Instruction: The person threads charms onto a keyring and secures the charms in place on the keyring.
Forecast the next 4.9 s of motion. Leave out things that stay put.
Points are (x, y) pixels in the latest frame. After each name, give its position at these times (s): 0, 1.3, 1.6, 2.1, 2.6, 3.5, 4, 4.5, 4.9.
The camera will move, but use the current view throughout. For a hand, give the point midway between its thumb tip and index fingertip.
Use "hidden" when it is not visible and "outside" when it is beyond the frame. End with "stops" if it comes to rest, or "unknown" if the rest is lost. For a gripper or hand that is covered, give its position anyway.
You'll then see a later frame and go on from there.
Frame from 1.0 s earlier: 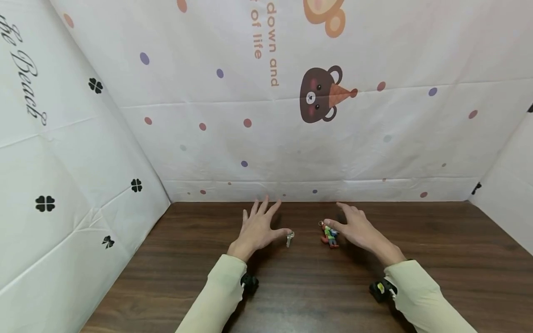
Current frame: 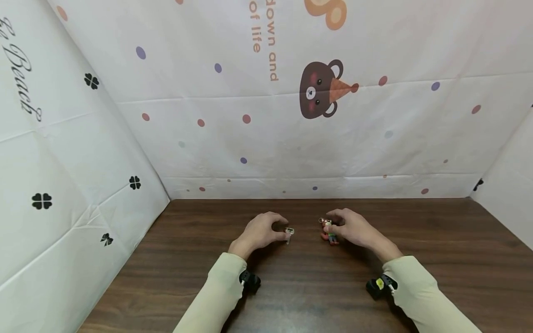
small silver key on a ring: (289, 234) (292, 233) (291, 234) (292, 234) (292, 234) (291, 233) (291, 227) (297, 215) (302, 214)
colorful fox and rabbit charm: (329, 233) (338, 238) (343, 241) (349, 244) (350, 245) (352, 245) (344, 237) (325, 231) (318, 231)
left hand: (291, 232) (288, 231) (287, 230) (288, 230) (289, 230) (289, 227) (295, 221) (300, 215) (305, 213)
right hand: (328, 224) (333, 228) (334, 230) (334, 231) (333, 230) (334, 229) (333, 219) (325, 213) (318, 215)

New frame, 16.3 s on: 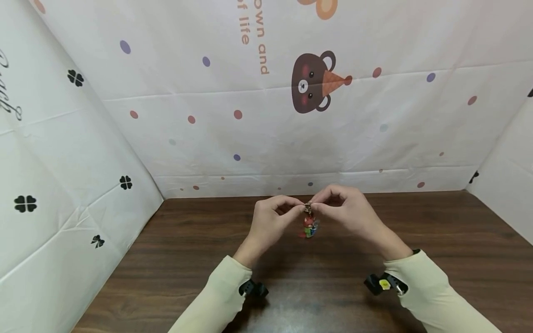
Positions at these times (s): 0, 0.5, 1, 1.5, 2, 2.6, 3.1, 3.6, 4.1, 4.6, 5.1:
small silver key on a ring: hidden hidden hidden hidden (312, 219) (311, 216) (306, 214) (298, 216) (298, 211) (296, 209) (290, 206)
left hand: (307, 209) (308, 213) (307, 208) (308, 213) (307, 210) (307, 210) (307, 212) (305, 208) (305, 206) (302, 202) (297, 198)
right hand: (316, 208) (315, 213) (316, 207) (316, 213) (314, 209) (316, 207) (316, 206) (316, 206) (314, 211) (312, 224) (318, 219)

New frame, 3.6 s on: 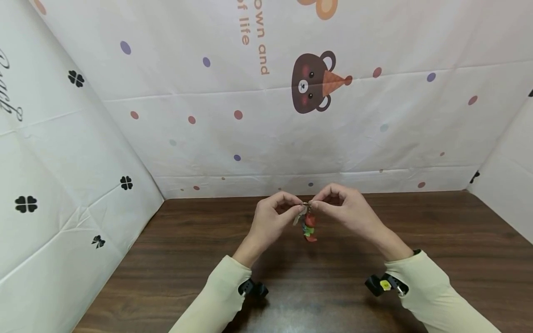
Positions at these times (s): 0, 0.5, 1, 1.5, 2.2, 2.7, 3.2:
small silver key on a ring: (298, 216) (298, 211) (296, 209) (290, 206) (282, 208) (285, 211) (285, 222)
colorful fox and rabbit charm: (310, 228) (308, 232) (305, 224) (306, 222) (325, 203) (322, 208) (317, 221)
left hand: (305, 208) (305, 206) (303, 203) (297, 198) (289, 198) (288, 202) (287, 214)
right hand: (316, 206) (314, 211) (312, 224) (319, 220) (335, 197) (333, 202) (327, 216)

